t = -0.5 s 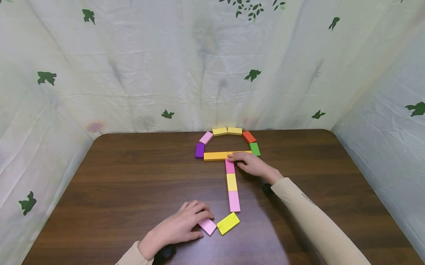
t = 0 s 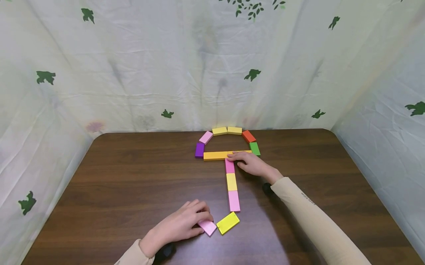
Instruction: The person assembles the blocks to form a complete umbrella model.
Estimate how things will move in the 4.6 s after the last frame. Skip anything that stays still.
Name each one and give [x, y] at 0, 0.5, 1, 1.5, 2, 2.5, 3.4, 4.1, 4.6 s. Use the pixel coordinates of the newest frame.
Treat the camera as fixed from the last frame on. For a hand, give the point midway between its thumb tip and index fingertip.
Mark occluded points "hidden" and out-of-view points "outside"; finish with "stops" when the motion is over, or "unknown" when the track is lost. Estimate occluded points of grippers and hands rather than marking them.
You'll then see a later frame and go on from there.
small blue square block: [185, 219] [185, 219] [185, 219] [184, 219] [185, 218] [191, 209] [195, 207] stops
left hand: [202, 226] [202, 224] [196, 219] [183, 221] [182, 218] [188, 210] [192, 211] stops

